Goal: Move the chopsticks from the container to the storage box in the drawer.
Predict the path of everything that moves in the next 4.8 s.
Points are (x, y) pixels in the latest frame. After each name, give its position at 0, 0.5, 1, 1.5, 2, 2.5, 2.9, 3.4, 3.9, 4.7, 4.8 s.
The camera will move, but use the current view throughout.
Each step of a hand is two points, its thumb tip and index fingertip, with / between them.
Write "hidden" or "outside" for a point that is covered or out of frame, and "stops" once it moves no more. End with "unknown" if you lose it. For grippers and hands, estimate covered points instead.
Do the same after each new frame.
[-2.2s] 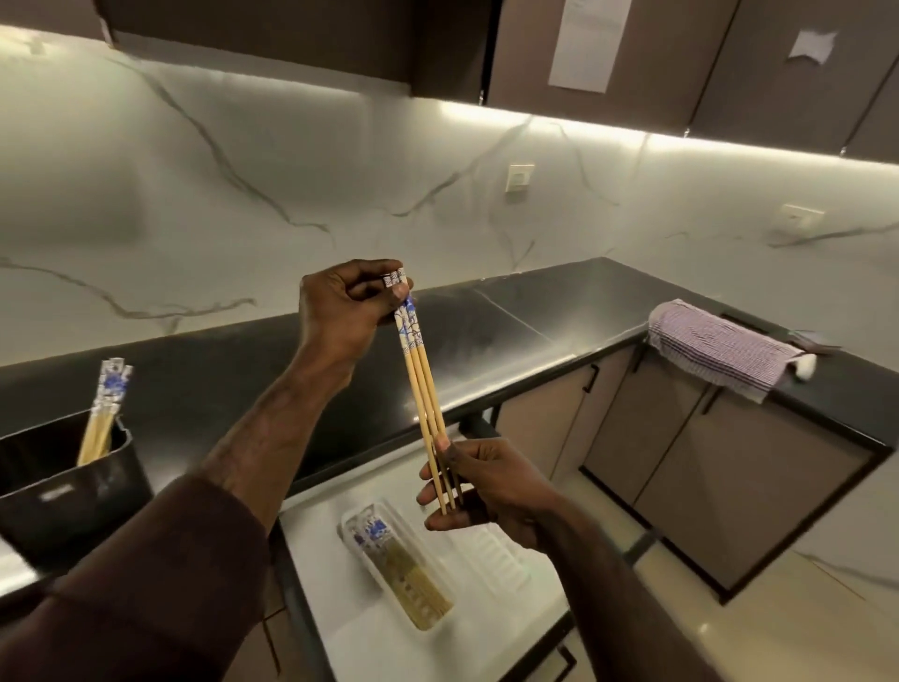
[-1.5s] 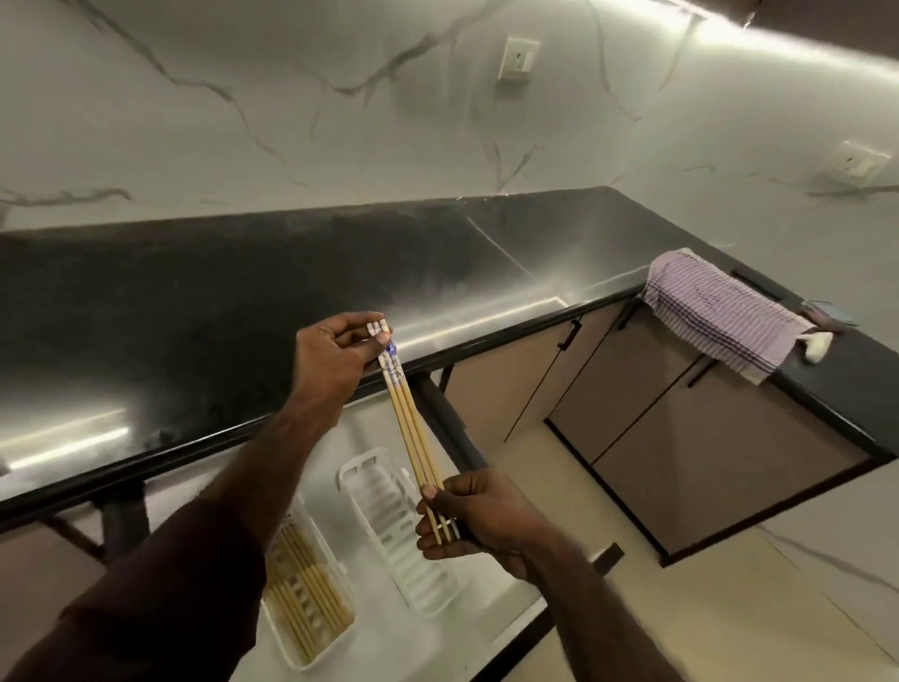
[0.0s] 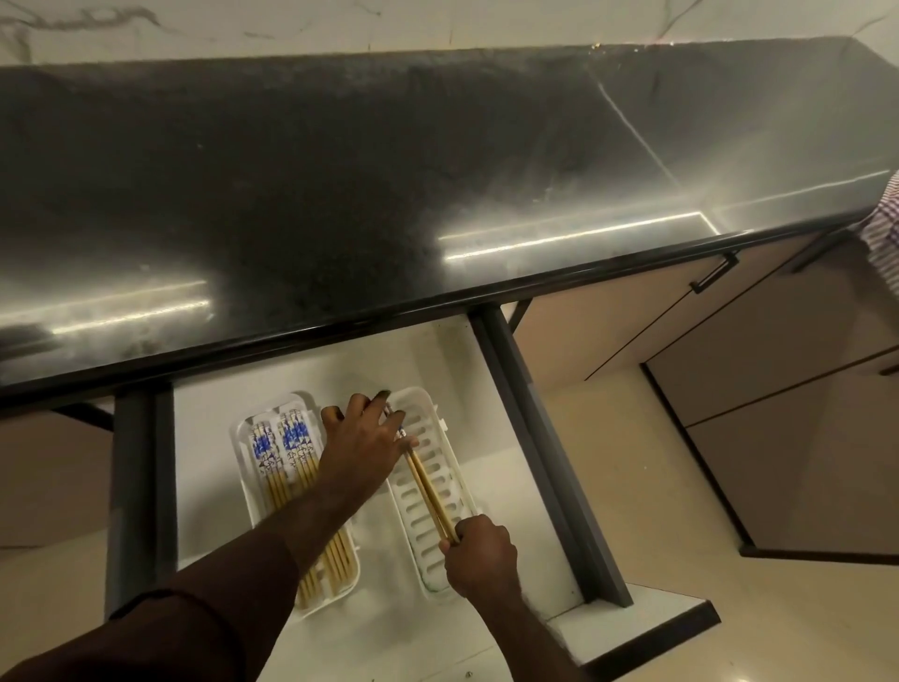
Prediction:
bunch of wooden chopsticks with blue-white tops: (426, 487) (418, 501) (412, 506) (412, 506) (413, 511) (407, 500) stops
left hand: (409, 453)/(397, 424) (419, 471)/(414, 457) (413, 471)/(408, 463) (413, 475)/(417, 468) (413, 470)/(405, 471) (427, 474)/(433, 454) (368, 492)/(383, 456) outside unknown
right hand: (440, 536)/(450, 537) (426, 544)/(442, 543) (424, 542)/(437, 535) (418, 542)/(429, 531) (423, 541)/(431, 518) (452, 495)/(440, 470) (386, 534)/(369, 506) outside unknown

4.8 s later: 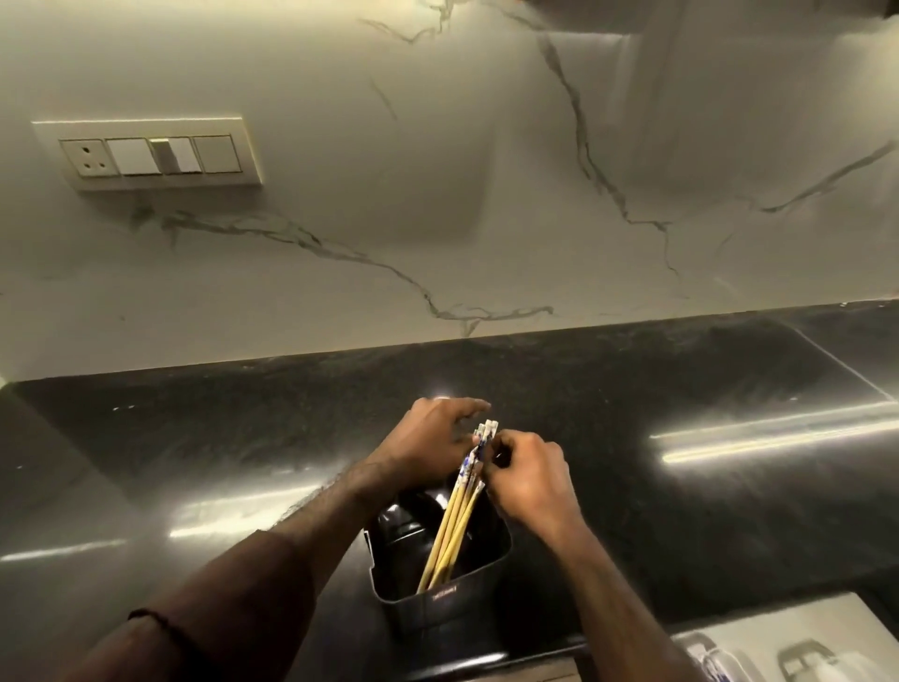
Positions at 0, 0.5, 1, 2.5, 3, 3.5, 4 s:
bunch of wooden chopsticks with blue-white tops: (455, 506) (453, 510) (450, 508) (438, 384) (511, 579) outside hidden
left hand: (477, 434)/(488, 398) (486, 438)/(495, 419) (482, 432)/(489, 415) (439, 260)/(445, 220) (512, 381)/(520, 350) outside unknown
right hand: (479, 456)/(476, 453) (483, 456)/(479, 444) (480, 450)/(476, 435) (436, 429)/(425, 450) (516, 663)/outside outside unknown

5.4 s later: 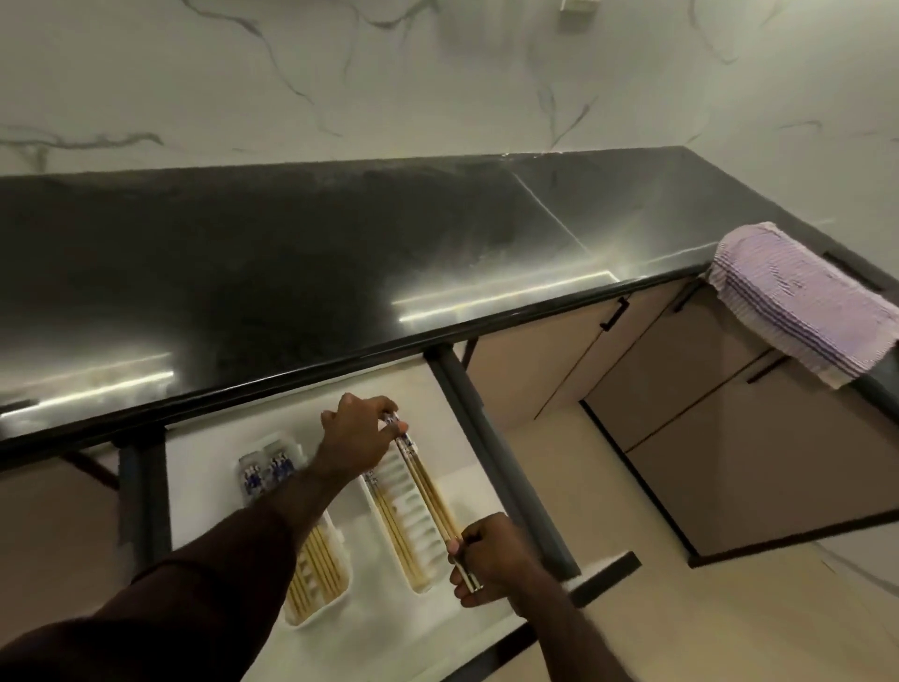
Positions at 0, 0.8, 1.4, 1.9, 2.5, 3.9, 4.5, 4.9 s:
bunch of wooden chopsticks with blue-white tops: (430, 496) (415, 504) (402, 518) (402, 520) (405, 520) hidden hidden hidden
left hand: (404, 419)/(396, 406) (407, 470)/(390, 446) (404, 490)/(391, 470) (402, 490)/(394, 476) (408, 474)/(403, 454) outside outside outside
right hand: (454, 547)/(450, 564) (426, 535)/(435, 532) (410, 545)/(420, 533) (397, 542)/(415, 513) (411, 495)/(415, 480) outside outside outside

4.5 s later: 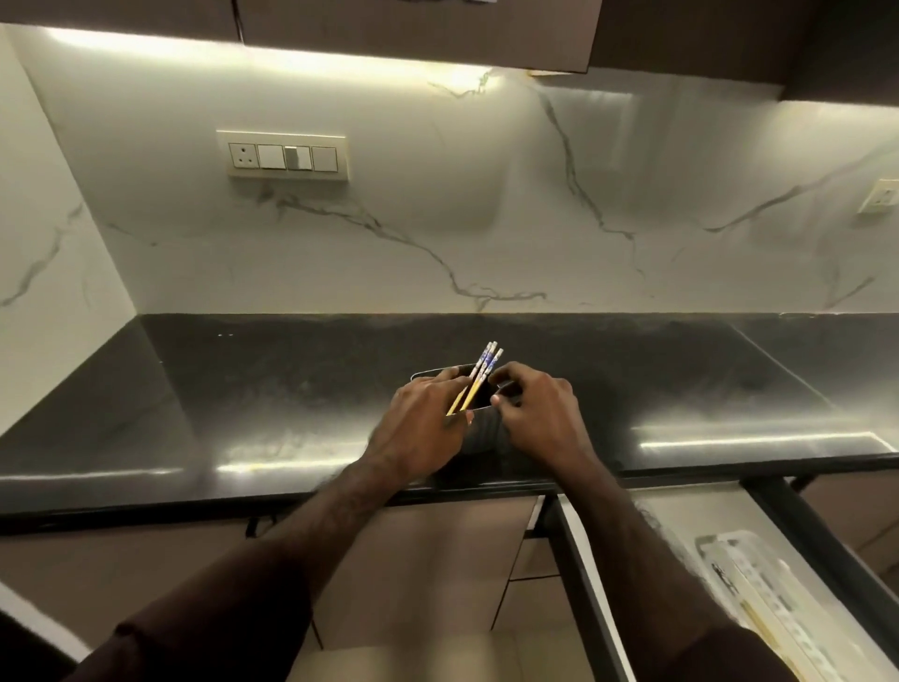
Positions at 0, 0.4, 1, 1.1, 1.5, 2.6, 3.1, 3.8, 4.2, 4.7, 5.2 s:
bunch of wooden chopsticks with blue-white tops: (473, 382) (473, 382) (467, 394) (467, 393) (461, 392) (486, 312) (512, 349) outside outside outside (866, 622)
left hand: (468, 420)/(476, 385) (471, 362)/(476, 332) (482, 358)/(481, 336) (484, 354)/(482, 336) (485, 352)/(489, 335) (501, 249)/(510, 228) (539, 271)/(546, 244) outside outside outside (862, 598)/(802, 532)
right hand: (493, 397)/(489, 375) (483, 357)/(481, 346) (484, 356)/(490, 362) (484, 353)/(487, 357) (485, 351)/(481, 349) (493, 278)/(502, 253) (513, 347)/(515, 335) outside outside outside outside

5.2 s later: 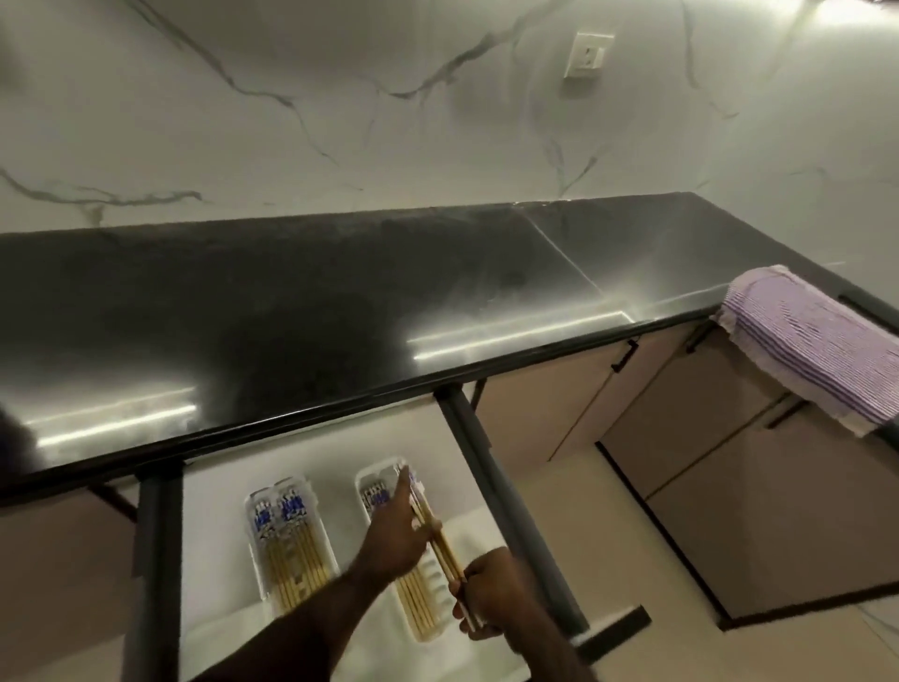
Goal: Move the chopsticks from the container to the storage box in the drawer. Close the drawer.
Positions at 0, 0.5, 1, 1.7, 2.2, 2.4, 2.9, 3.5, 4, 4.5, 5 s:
bunch of wooden chopsticks with blue-white tops: (440, 546) (431, 535) (426, 551) (425, 553) (417, 545) (417, 545) hidden hidden hidden hidden hidden
left hand: (438, 522)/(405, 459) (429, 518)/(417, 492) (426, 536)/(416, 504) (420, 539)/(410, 503) (418, 536)/(408, 498) (409, 558)/(400, 516) (375, 595)/(358, 537) (397, 679)/(357, 594) outside outside outside
right hand: (459, 581)/(455, 599) (433, 564)/(447, 568) (425, 574)/(434, 561) (413, 596)/(426, 568) (422, 604)/(420, 575) (415, 606)/(420, 565) (408, 606)/(408, 547) (447, 633)/(428, 584) outside/(404, 664) outside outside

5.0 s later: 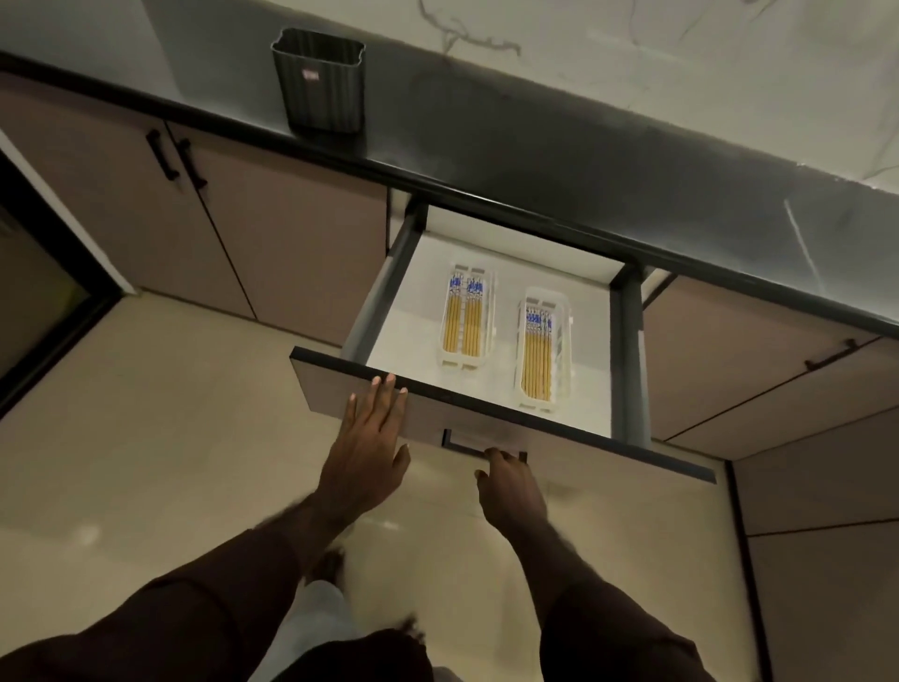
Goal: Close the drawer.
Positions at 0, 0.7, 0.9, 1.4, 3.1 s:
white-lined kitchen drawer with black handle: (499, 349) (500, 349) (501, 338) (507, 308) (502, 292)
left hand: (401, 455)/(400, 395) (391, 456)/(396, 394) (405, 440)/(407, 380) (422, 360)/(424, 303) (470, 234)/(469, 186)
right hand: (473, 471)/(483, 450) (483, 460)/(479, 448) (489, 444)/(486, 436) (498, 381)/(497, 380) (518, 280)/(517, 269)

